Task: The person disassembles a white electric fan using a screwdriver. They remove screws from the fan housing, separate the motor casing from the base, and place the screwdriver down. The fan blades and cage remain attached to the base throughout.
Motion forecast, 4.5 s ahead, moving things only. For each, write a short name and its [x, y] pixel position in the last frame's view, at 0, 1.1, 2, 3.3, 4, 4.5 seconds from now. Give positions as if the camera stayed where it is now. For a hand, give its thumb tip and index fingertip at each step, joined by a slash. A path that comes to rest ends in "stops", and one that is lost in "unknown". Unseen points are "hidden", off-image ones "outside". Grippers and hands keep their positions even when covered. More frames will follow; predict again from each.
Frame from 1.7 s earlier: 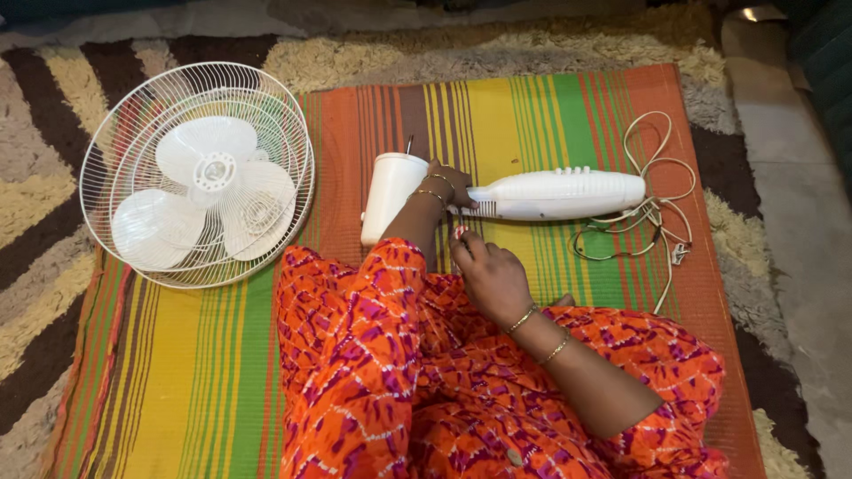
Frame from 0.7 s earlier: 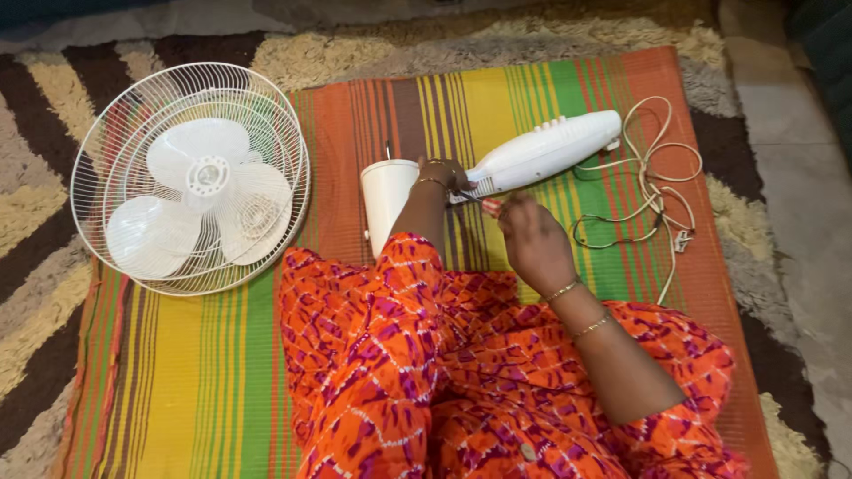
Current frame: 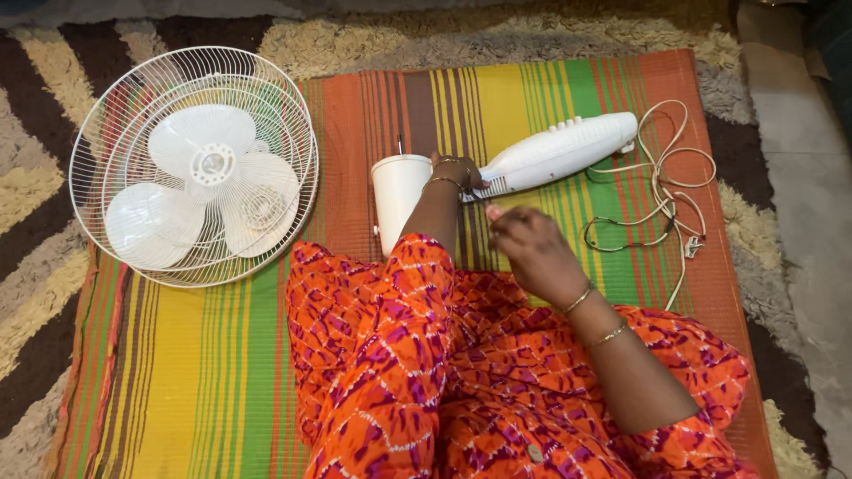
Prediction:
white fan body with motor housing: [513, 168] [511, 166] [511, 164] [522, 164] [503, 224] [501, 221]
screwdriver with flag-patterned handle: [493, 212] [496, 214] [499, 215] [519, 207] [512, 210] [511, 211]
left hand: [490, 188]/[468, 179] [490, 187]/[470, 186] [492, 222]/[508, 221] [466, 199]/[475, 192] [438, 205]/[454, 205] [463, 227]/[463, 218]
right hand: [505, 248]/[494, 245] [504, 244]/[500, 213] [487, 248]/[516, 213] [525, 224]/[545, 198] [517, 222]/[541, 186] [512, 225]/[533, 191]

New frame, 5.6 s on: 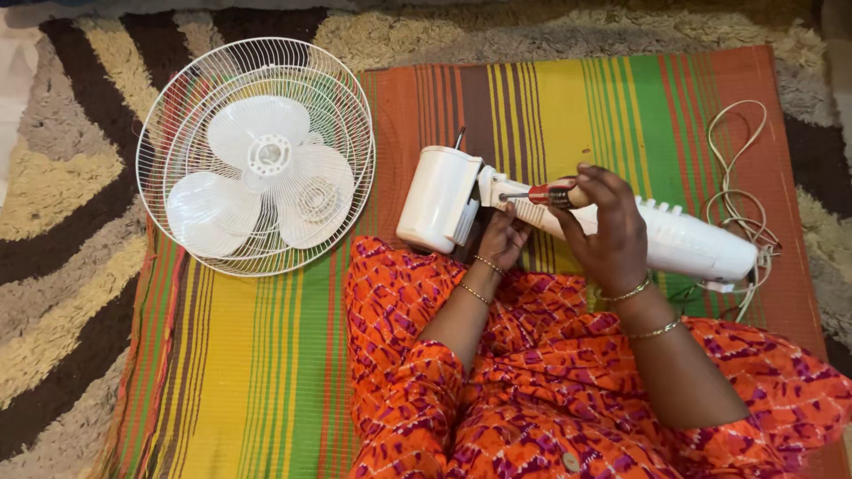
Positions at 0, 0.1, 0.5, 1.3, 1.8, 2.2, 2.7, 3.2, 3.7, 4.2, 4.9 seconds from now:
white fan body with motor housing: [543, 213] [542, 213] [543, 220] [551, 210] [562, 223] [549, 218] [549, 219] [549, 222] [564, 218] [549, 215] [560, 218]
screwdriver with flag-patterned handle: [542, 196] [540, 198] [540, 203] [529, 206] [529, 206] [534, 201] [530, 196] [531, 201] [537, 203] [537, 206] [545, 214]
left hand: [510, 204]/[518, 194] [516, 205]/[521, 195] [522, 209]/[519, 200] [525, 209]/[519, 199] [524, 208]/[519, 199] [523, 210]/[520, 200] [526, 222]/[523, 198] [529, 228]/[528, 194] [525, 211]/[518, 199] [524, 216]/[513, 202] [528, 225]/[511, 203]
right hand: [554, 206]/[583, 177] [552, 210]/[574, 181] [548, 213]/[569, 186] [530, 220]/[537, 198] [534, 220]/[545, 212] [521, 210]/[551, 179] [520, 228]/[531, 176] [517, 234]/[517, 195] [532, 222]/[543, 180] [530, 219]/[554, 202] [536, 230]/[585, 190]

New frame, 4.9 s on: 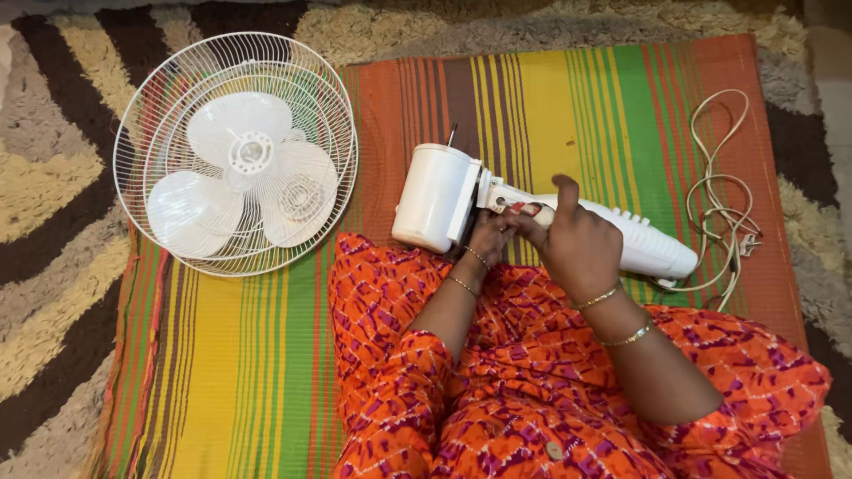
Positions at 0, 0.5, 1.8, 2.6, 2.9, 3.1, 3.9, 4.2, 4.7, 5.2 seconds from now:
screwdriver with flag-patterned handle: [524, 209] [509, 208] [520, 213] [515, 223] [523, 206] [520, 201] [516, 210] [517, 208] [516, 212] [509, 218]
left hand: [513, 221]/[497, 200] [492, 201]/[521, 200] [513, 216]/[495, 203] [509, 215]/[503, 197] [511, 218]/[502, 197] [507, 212]/[504, 194] [511, 216]/[515, 204] [508, 209]/[509, 201] [497, 201]/[513, 203] [501, 209]/[512, 205]
right hand: [516, 224]/[563, 184] [490, 236]/[499, 219] [525, 239]/[506, 224] [528, 245]/[503, 223] [518, 221]/[530, 194] [532, 216]/[527, 196] [522, 250]/[518, 247] [518, 229]/[501, 208] [492, 253]/[500, 212] [495, 259]/[500, 236]

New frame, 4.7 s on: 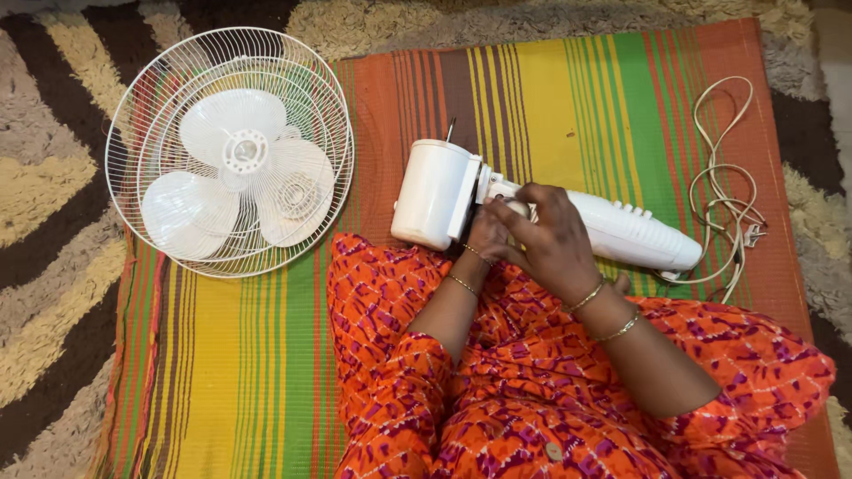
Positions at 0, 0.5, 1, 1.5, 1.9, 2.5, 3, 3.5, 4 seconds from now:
screwdriver with flag-patterned handle: [513, 208] [507, 214] [512, 215] [517, 216] [552, 183] [599, 157] [593, 146] [577, 155] [561, 163]
left hand: [496, 194]/[512, 196] [500, 203]/[511, 199] [498, 200]/[516, 201] [495, 206]/[501, 200] [491, 203]/[494, 192] [484, 195]/[490, 189] [484, 196]/[488, 187] [482, 196]/[491, 190] [484, 198]/[493, 192]
right hand: [490, 250]/[496, 208] [492, 256]/[497, 232] [512, 252]/[498, 252] [518, 211]/[529, 200] [567, 179]/[576, 180] [637, 155]/[641, 157] [596, 165]/[603, 159] [575, 188]/[571, 180] [559, 191]/[560, 188]

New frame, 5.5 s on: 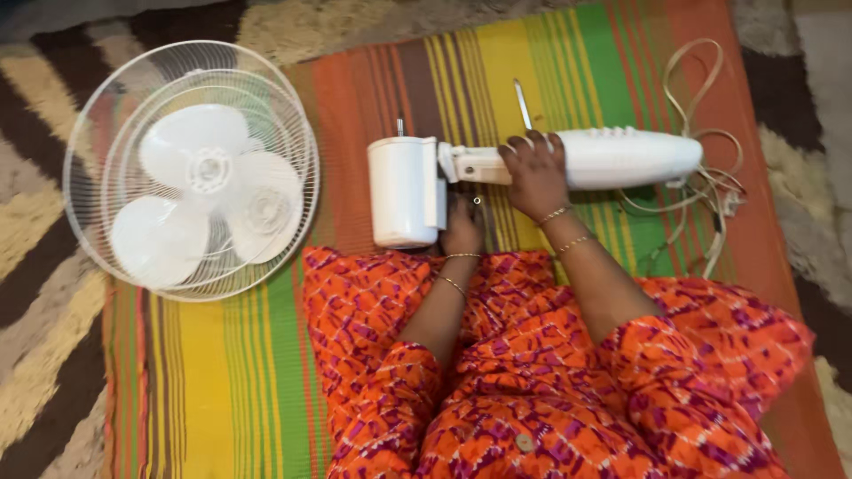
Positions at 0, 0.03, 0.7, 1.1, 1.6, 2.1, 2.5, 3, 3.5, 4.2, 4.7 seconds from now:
left hand: [479, 209]/[468, 199] [479, 209]/[469, 200] [481, 211]/[472, 205] [467, 200]/[471, 203] [484, 215]/[487, 210] [480, 215]/[480, 209] [489, 230]/[489, 224] [538, 287]/[530, 283] [534, 295]/[521, 293] [445, 217]/[447, 197] [455, 213]/[458, 195]
right hand: [516, 174]/[502, 150] [515, 174]/[502, 149] [504, 179]/[495, 148] [488, 212]/[485, 203] [519, 201]/[524, 191] [512, 251]/[509, 243] [521, 235]/[520, 223] [743, 195]/[751, 194] [772, 172]/[775, 168] [516, 200]/[515, 202] [498, 186]/[477, 179]

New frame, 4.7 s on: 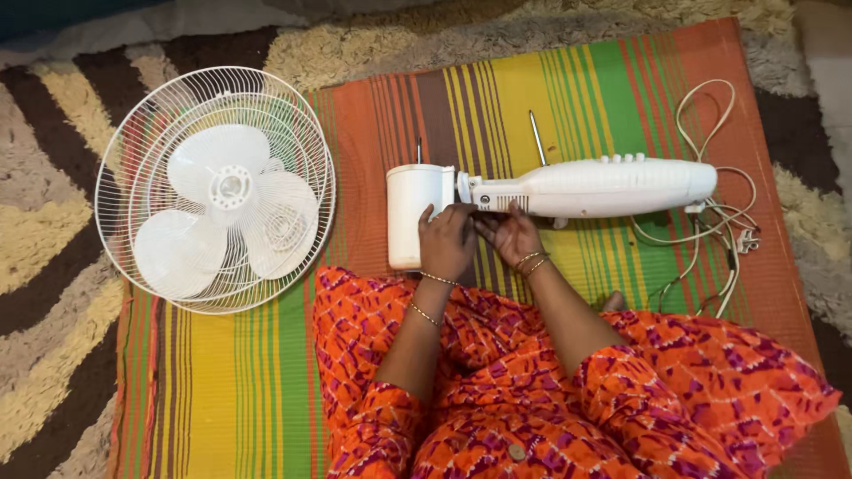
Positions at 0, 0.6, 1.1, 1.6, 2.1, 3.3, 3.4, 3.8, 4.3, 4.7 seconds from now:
left hand: [470, 228]/[473, 211] [480, 223]/[474, 193] [486, 221]/[478, 203] [484, 221]/[478, 199] [487, 218]/[477, 199] [460, 210]/[449, 204] [462, 214]/[448, 205] [463, 212]/[451, 201] [466, 206]/[447, 197] [464, 200]/[452, 197]
right hand: [513, 203]/[493, 195] [501, 206]/[486, 194] [502, 208]/[486, 199] [506, 201]/[486, 196] [508, 201]/[483, 195] [472, 214]/[463, 202] [471, 215]/[463, 206] [474, 210]/[465, 199] [475, 204]/[467, 202] [473, 197]/[467, 193]

